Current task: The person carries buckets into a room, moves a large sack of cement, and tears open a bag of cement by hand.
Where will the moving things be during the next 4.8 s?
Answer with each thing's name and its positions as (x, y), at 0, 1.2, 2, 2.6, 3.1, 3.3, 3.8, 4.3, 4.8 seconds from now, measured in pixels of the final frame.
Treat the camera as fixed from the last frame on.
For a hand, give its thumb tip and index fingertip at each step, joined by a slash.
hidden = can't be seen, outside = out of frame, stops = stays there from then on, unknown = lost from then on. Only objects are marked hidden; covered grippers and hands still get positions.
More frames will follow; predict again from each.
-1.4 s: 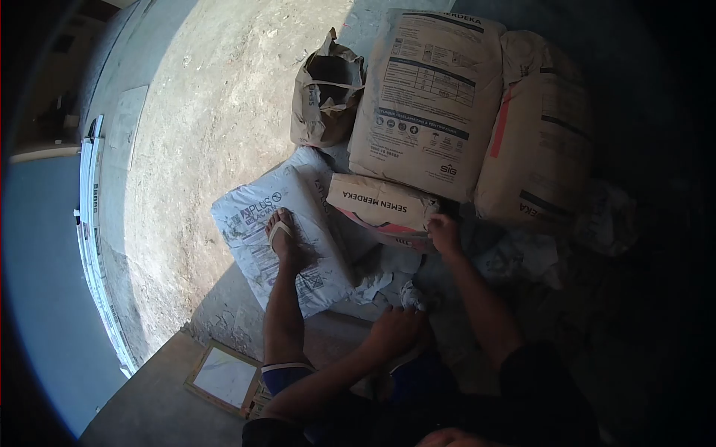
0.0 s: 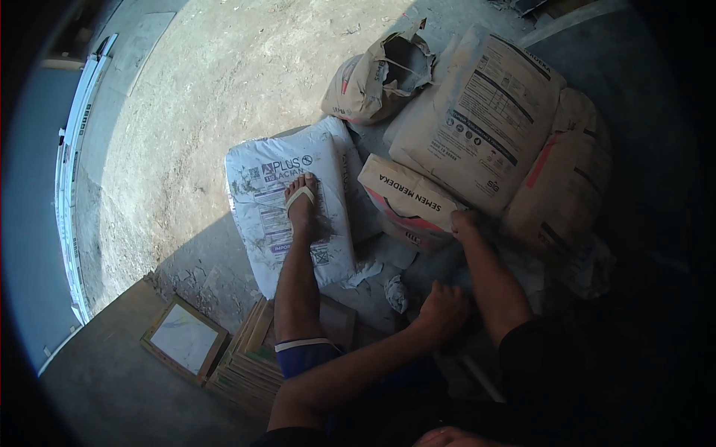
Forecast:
partly filled brown Semen Merdeka cement sack: (412, 203) (410, 201) (415, 202) (419, 207) (447, 236) (460, 247) (484, 271) (475, 254) (451, 225)
left hand: (457, 310)/(455, 303) (454, 303)/(451, 294) (381, 152)/(360, 161) (383, 166)/(370, 170) (407, 198)/(399, 207) (428, 216)/(412, 224) (505, 274)/(496, 275) (456, 229)/(444, 232) (415, 189)/(400, 196)
right hand: (452, 209)/(454, 214) (447, 207)/(458, 216) (448, 214)/(451, 220) (452, 225)/(453, 237) (469, 264)/(469, 275) (480, 277)/(478, 283) (491, 303)/(488, 302) (488, 287)/(485, 284) (472, 251)/(469, 249)

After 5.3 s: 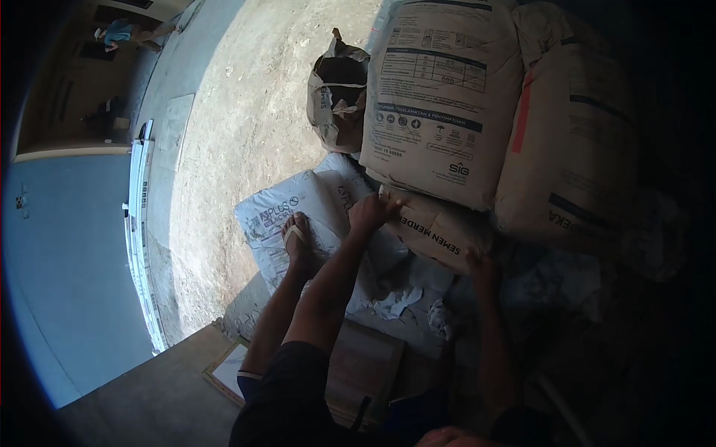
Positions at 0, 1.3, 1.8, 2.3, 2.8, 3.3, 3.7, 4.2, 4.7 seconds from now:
partly filled brown Semen Merdeka cement sack: (436, 231) (492, 282) (494, 287) (496, 276) (481, 269) (474, 258) (473, 255) (462, 262) (455, 277)
left hand: (399, 199)/(378, 198) (364, 241)/(346, 230) (384, 251)/(369, 240) (477, 259)/(460, 259) (459, 234)/(437, 235) (449, 228)/(430, 220) (437, 229)/(420, 228) (425, 255)/(412, 262) (415, 292)/(402, 301)
right hand: (469, 251)/(477, 260) (516, 326)/(513, 326) (525, 336)/(527, 334) (526, 300)/(523, 296) (509, 278)/(507, 280) (511, 272)/(516, 262) (499, 279)/(500, 283) (483, 304)/(486, 313) (464, 338)/(469, 347)

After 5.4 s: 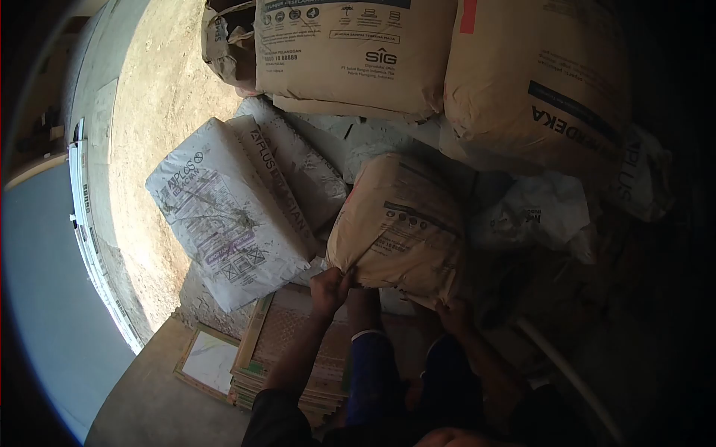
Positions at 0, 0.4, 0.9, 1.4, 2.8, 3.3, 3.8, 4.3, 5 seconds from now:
partly filled brown Semen Merdeka cement sack: (398, 230) (399, 210) (454, 181) (445, 191) (448, 186) (443, 187) (444, 183) (435, 189) (434, 199)
left hand: (352, 271)/(338, 281) (345, 229)/(333, 245) (401, 127)/(390, 131) (395, 146)/(379, 154) (420, 198)/(428, 157) (439, 194)/(435, 164) (443, 188)/(435, 165) (418, 212)/(431, 185) (408, 238)/(404, 224)
right hand: (434, 300)/(447, 308) (441, 273)/(449, 278) (507, 195)/(503, 192) (496, 213)/(490, 215) (472, 206)/(482, 187) (462, 200)/(470, 189) (458, 194)/(476, 167) (443, 221)/(442, 188) (491, 242)/(478, 266)

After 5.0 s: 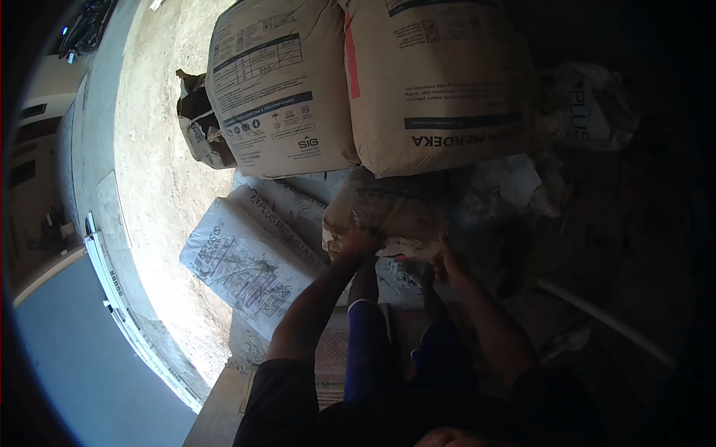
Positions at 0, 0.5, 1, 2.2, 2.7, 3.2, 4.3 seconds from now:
partly filled brown Semen Merdeka cement sack: (389, 215) (383, 211) (386, 213) (383, 220) (380, 220) (365, 224) (373, 223)
left hand: (381, 248)/(376, 238) (350, 196)/(326, 191) (340, 197)/(323, 208) (343, 220)/(334, 227) (331, 226)/(330, 237) (322, 249)/(317, 255) (315, 236)/(317, 249)
right hand: (439, 232)/(437, 253) (432, 221)/(429, 232) (430, 212)/(427, 225) (426, 226)/(444, 230) (437, 254)/(439, 250) (418, 231)/(425, 244) (431, 213)/(442, 225)

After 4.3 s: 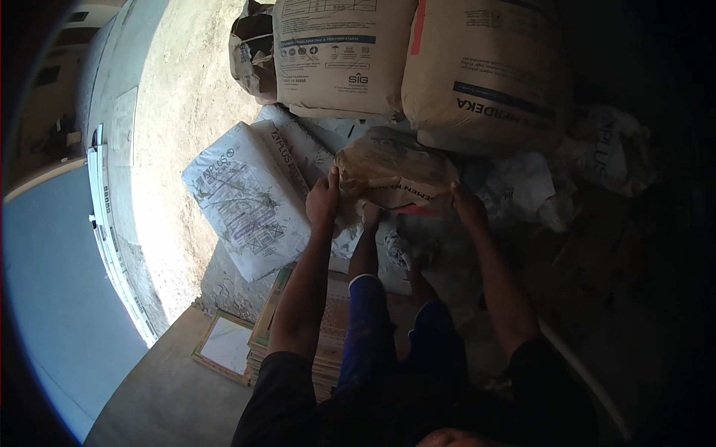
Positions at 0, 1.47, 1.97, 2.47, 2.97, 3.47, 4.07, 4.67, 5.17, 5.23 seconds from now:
partly filled brown Semen Merdeka cement sack: (394, 175) (399, 166) (404, 164) (395, 165) (396, 168) (392, 168) (395, 169) (396, 170) (393, 169) (391, 168)
left hand: (336, 169)/(331, 186) (347, 171)/(350, 172) (340, 202)/(352, 216) (454, 194)/(456, 183) (448, 190)/(460, 178) (446, 189)/(458, 177) (444, 185)/(456, 173) (440, 190)/(455, 174) (435, 187)/(447, 177) (435, 189)/(441, 181)
right hand: (450, 183)/(456, 201) (444, 194)/(455, 193) (450, 186)/(457, 190) (447, 182)/(445, 182) (449, 182)/(450, 181) (444, 179)/(441, 178) (451, 179)/(451, 173) (448, 189)/(446, 178) stops

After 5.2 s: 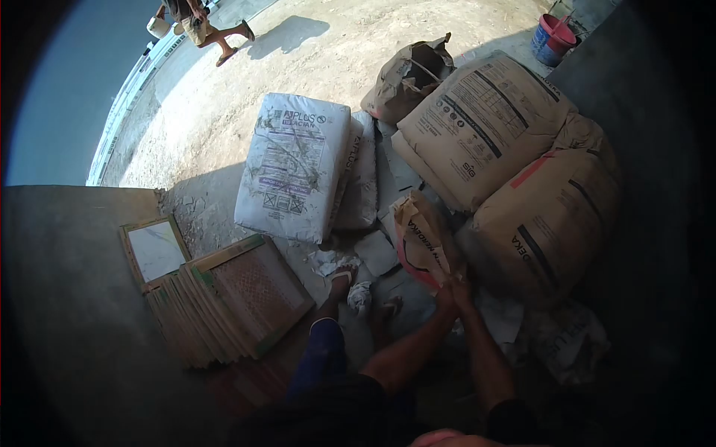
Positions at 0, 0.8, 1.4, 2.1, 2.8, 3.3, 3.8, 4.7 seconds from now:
left hand: (448, 279)/(453, 277) (403, 305)/(409, 314) (345, 316)/(348, 319) (435, 285)/(437, 275) (442, 257)/(442, 256) (436, 267)/(435, 264) (431, 269)/(427, 262) (431, 270)/(417, 279)
right hand: (452, 275)/(451, 276) (442, 280)/(443, 292) (441, 237)/(441, 252) (446, 314)/(443, 317) (454, 279)/(461, 268) (456, 274)/(463, 268) (450, 283)/(454, 285) (444, 272)/(449, 272)

